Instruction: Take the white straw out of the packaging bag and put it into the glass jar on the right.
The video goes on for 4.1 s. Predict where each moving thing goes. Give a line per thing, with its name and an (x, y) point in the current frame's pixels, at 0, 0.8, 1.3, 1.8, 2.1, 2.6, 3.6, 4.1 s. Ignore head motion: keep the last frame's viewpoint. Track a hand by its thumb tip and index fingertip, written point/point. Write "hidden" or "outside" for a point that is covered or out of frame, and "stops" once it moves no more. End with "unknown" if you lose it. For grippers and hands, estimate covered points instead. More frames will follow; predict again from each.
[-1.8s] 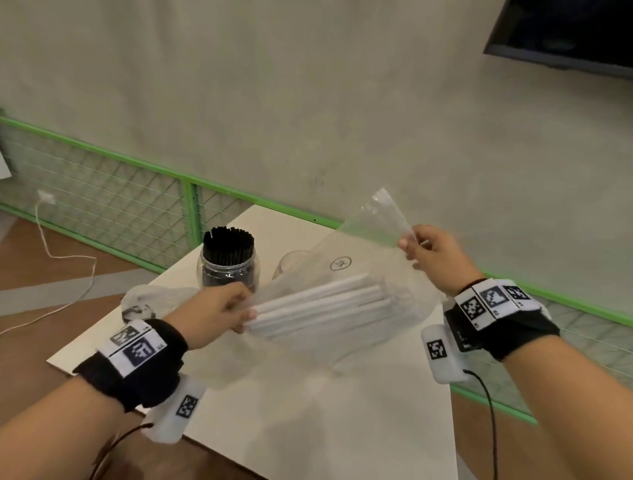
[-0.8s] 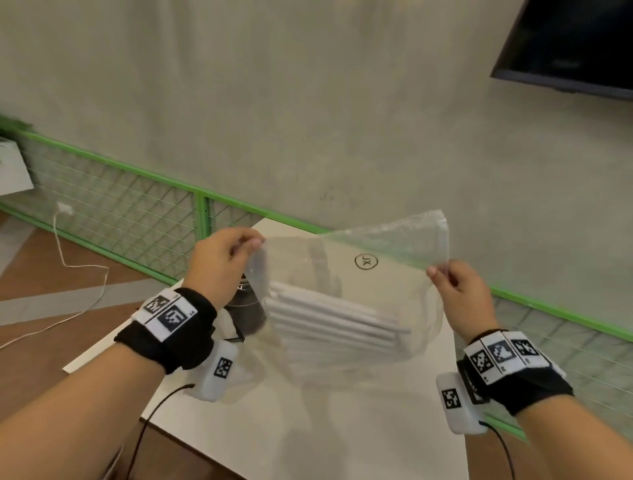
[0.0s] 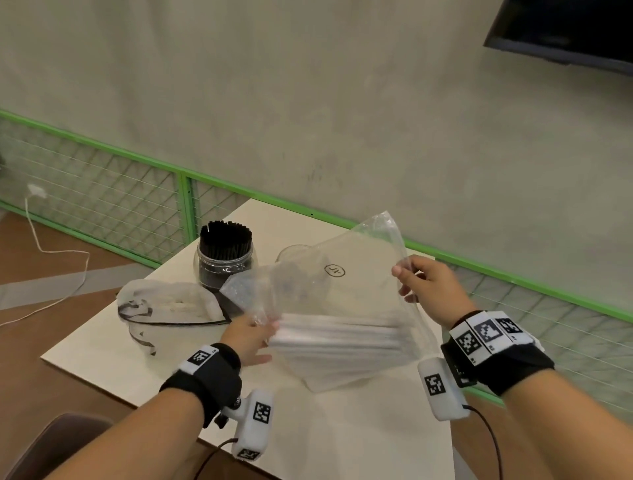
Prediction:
clear plastic packaging bag: (336, 307) (345, 307) (346, 317) (349, 327) (344, 340) (348, 352) (373, 363) (377, 368)
large bundle of white straws: (341, 338) (347, 343) (345, 345) (362, 341) (358, 356) (358, 356) (378, 349) (383, 353)
left hand: (280, 323)/(278, 319) (302, 295)/(261, 231) (307, 280)/(318, 282) (314, 303)/(312, 311) (308, 315)/(309, 311) (347, 304)/(341, 309) (381, 359)/(386, 294) (383, 370)/(388, 305)
right hand: (394, 267)/(395, 277) (390, 267)/(388, 270) (385, 358)/(397, 299) (394, 339)/(404, 293) (387, 352)/(398, 305) (384, 356)/(391, 314) (393, 351)/(395, 324) (421, 350)/(420, 340)

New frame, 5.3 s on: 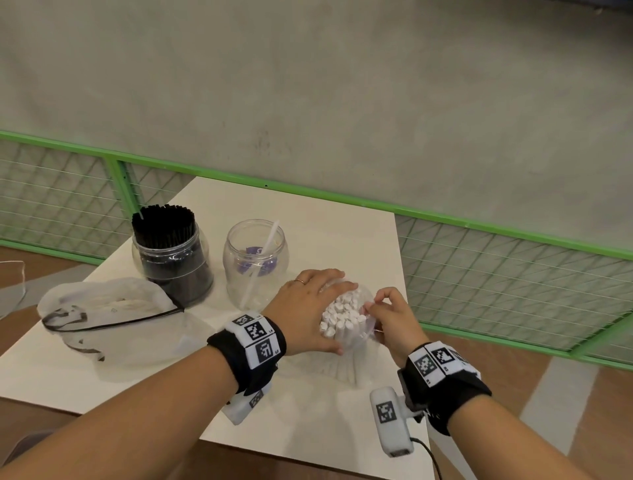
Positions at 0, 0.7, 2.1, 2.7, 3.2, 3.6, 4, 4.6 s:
clear plastic packaging bag: (343, 348) (338, 351) (322, 353) (322, 354) (309, 358) (309, 345) (308, 349) (303, 348)
large bundle of white straws: (344, 329) (340, 322) (330, 320) (326, 311) (307, 313) (317, 302) (321, 311) (323, 306)
handful of white straws: hidden hidden hidden hidden hidden (284, 284) (269, 284) (256, 254)
left hand: (346, 352)/(354, 282) (337, 347)/(343, 280) (326, 344)/(328, 278) (324, 315)/(306, 259) (307, 338)/(296, 301) (297, 300)/(299, 293) (287, 296)/(287, 286) (277, 242)/(276, 241)
right hand: (367, 304)/(376, 302) (374, 292)/(362, 288) (367, 302)/(345, 295) (324, 349)/(351, 285) (316, 350)/(323, 322) (313, 328)/(344, 263) (315, 342)/(325, 298) (316, 332)/(326, 299)

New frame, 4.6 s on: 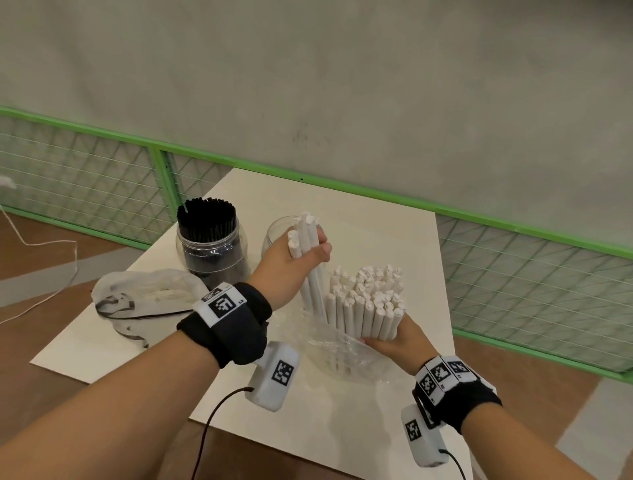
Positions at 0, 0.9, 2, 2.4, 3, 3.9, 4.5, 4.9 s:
clear plastic packaging bag: (341, 354) (326, 343) (353, 358) (349, 359) (348, 356) (335, 353) (338, 352) (332, 346)
large bundle of white straws: (364, 312) (363, 312) (369, 314) (379, 313) (375, 310) (369, 310) stops
handful of white straws: (310, 262) (283, 206) (291, 243) (291, 243) (291, 243) hidden hidden hidden
handful of white straws: hidden hidden hidden (333, 295) (322, 289) (312, 271) (304, 260) (270, 177)
left hand: (325, 246)/(323, 244) (306, 189)/(297, 188) (363, 337)/(341, 268) (348, 307)/(344, 292) (335, 288)/(337, 278) (331, 256)/(326, 256) (329, 245)/(324, 245) (285, 146)/(286, 145)
right hand: (357, 339)/(366, 304) (356, 348)/(364, 310) (364, 352)/(365, 319) (357, 350)/(364, 314) (355, 346)/(363, 309) stops

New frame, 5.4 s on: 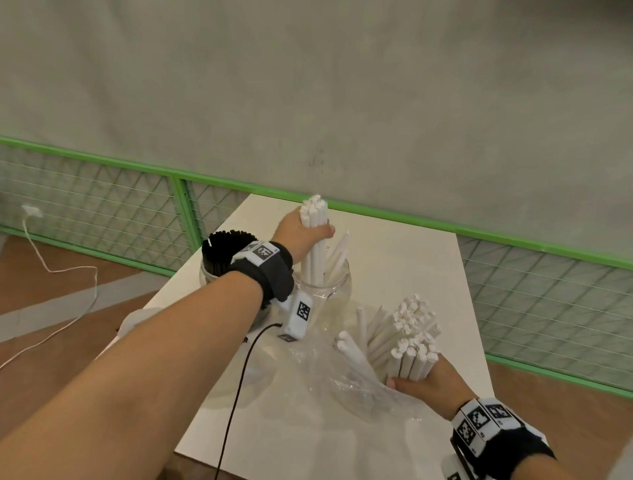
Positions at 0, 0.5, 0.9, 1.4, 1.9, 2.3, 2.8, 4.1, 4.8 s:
clear plastic packaging bag: (358, 381) (360, 380) (386, 399) (311, 367) (226, 370) (222, 370) (225, 372) (247, 374) (241, 375)
large bundle of white straws: (398, 346) (400, 344) (395, 349) (312, 295) (226, 320) (223, 315) (229, 315) (236, 320) (235, 320)
handful of white straws: (314, 247) (319, 267) (319, 267) (319, 267) (319, 267) (319, 267) hidden hidden hidden
handful of white straws: hidden hidden hidden hidden hidden (265, 304) (291, 269) (311, 255) (315, 265)
left hand: (333, 229)/(324, 224) (335, 306)/(310, 268) (374, 389)/(355, 341) (294, 317)/(282, 277) (196, 360)/(174, 296) (217, 365)/(193, 276) (221, 352)/(203, 279) (222, 356)/(199, 286) (221, 355)/(200, 286)
right hand: (386, 386)/(394, 356) (387, 386)/(395, 354) (388, 400)/(391, 363) (291, 326)/(293, 273) (237, 332)/(250, 301) (246, 319)/(250, 295) (281, 253)/(278, 258) (288, 262)/(317, 232) (318, 254)/(328, 226)

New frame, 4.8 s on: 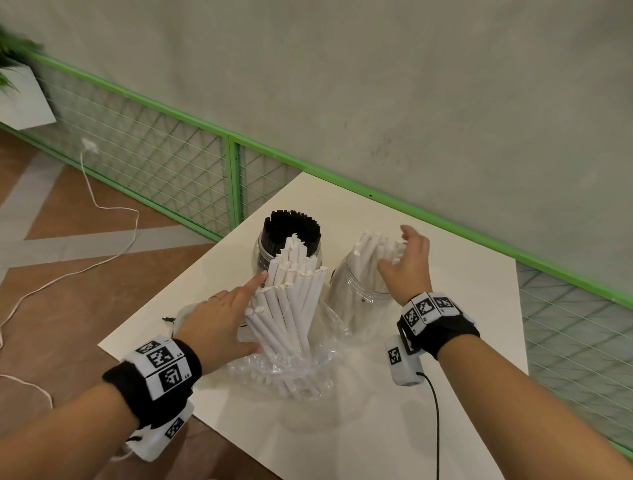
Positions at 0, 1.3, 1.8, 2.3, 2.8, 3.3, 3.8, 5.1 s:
clear plastic packaging bag: (287, 371) (285, 370) (282, 371) (283, 369) (277, 372) (284, 370) (282, 371) (270, 371)
handful of white straws: (374, 269) (376, 271) (361, 269) (364, 268) (373, 265) hidden hidden hidden
handful of white straws: hidden hidden hidden hidden (298, 293) (348, 265) (390, 254) (372, 261)
right hand: (381, 259)/(397, 231) (376, 262)/(414, 238) (379, 250)/(381, 226) (380, 258)/(379, 244) (272, 303)/(294, 283) (357, 221)/(348, 229) (399, 213)/(402, 219) (263, 298)/(271, 280)

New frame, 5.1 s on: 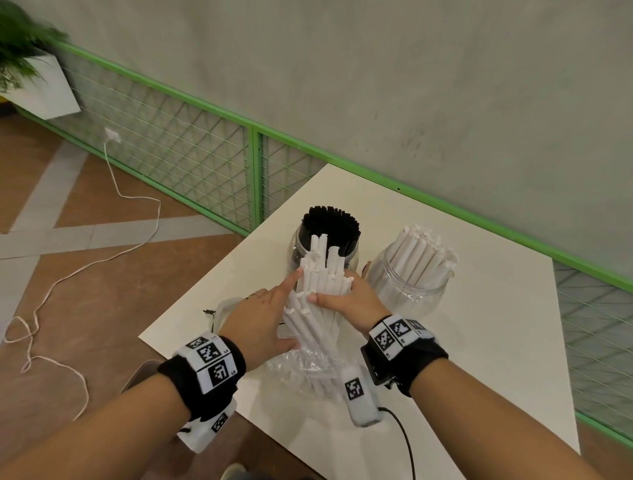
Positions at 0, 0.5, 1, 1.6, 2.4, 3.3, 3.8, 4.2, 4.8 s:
clear plastic packaging bag: (307, 368) (320, 367) (317, 366) (328, 363) stops
large bundle of white straws: (316, 312) (316, 323) (319, 321) (334, 334) stops
handful of white straws: (329, 287) (382, 262) (400, 268) (392, 273) (532, 205) (445, 247) (426, 246) (417, 247) (395, 271)
single white wrapped straw: hidden (325, 219) (325, 219) (343, 274) (310, 239) (414, 248) hidden hidden hidden
left hand: (302, 337)/(297, 263) (303, 335)/(295, 260) (309, 337)/(304, 264) (301, 280)/(292, 271) (290, 266)/(289, 265) (405, 258)/(407, 237) (314, 291)/(321, 278) (305, 302)/(310, 289) (309, 302)/(310, 295)
right hand: (306, 297)/(311, 278) (377, 230)/(385, 229) (397, 236)/(405, 235) (385, 245)/(387, 250) (533, 173)/(550, 172) (468, 206)/(467, 209) (459, 192)/(482, 174) (411, 220)/(434, 195) (399, 250)/(407, 219)

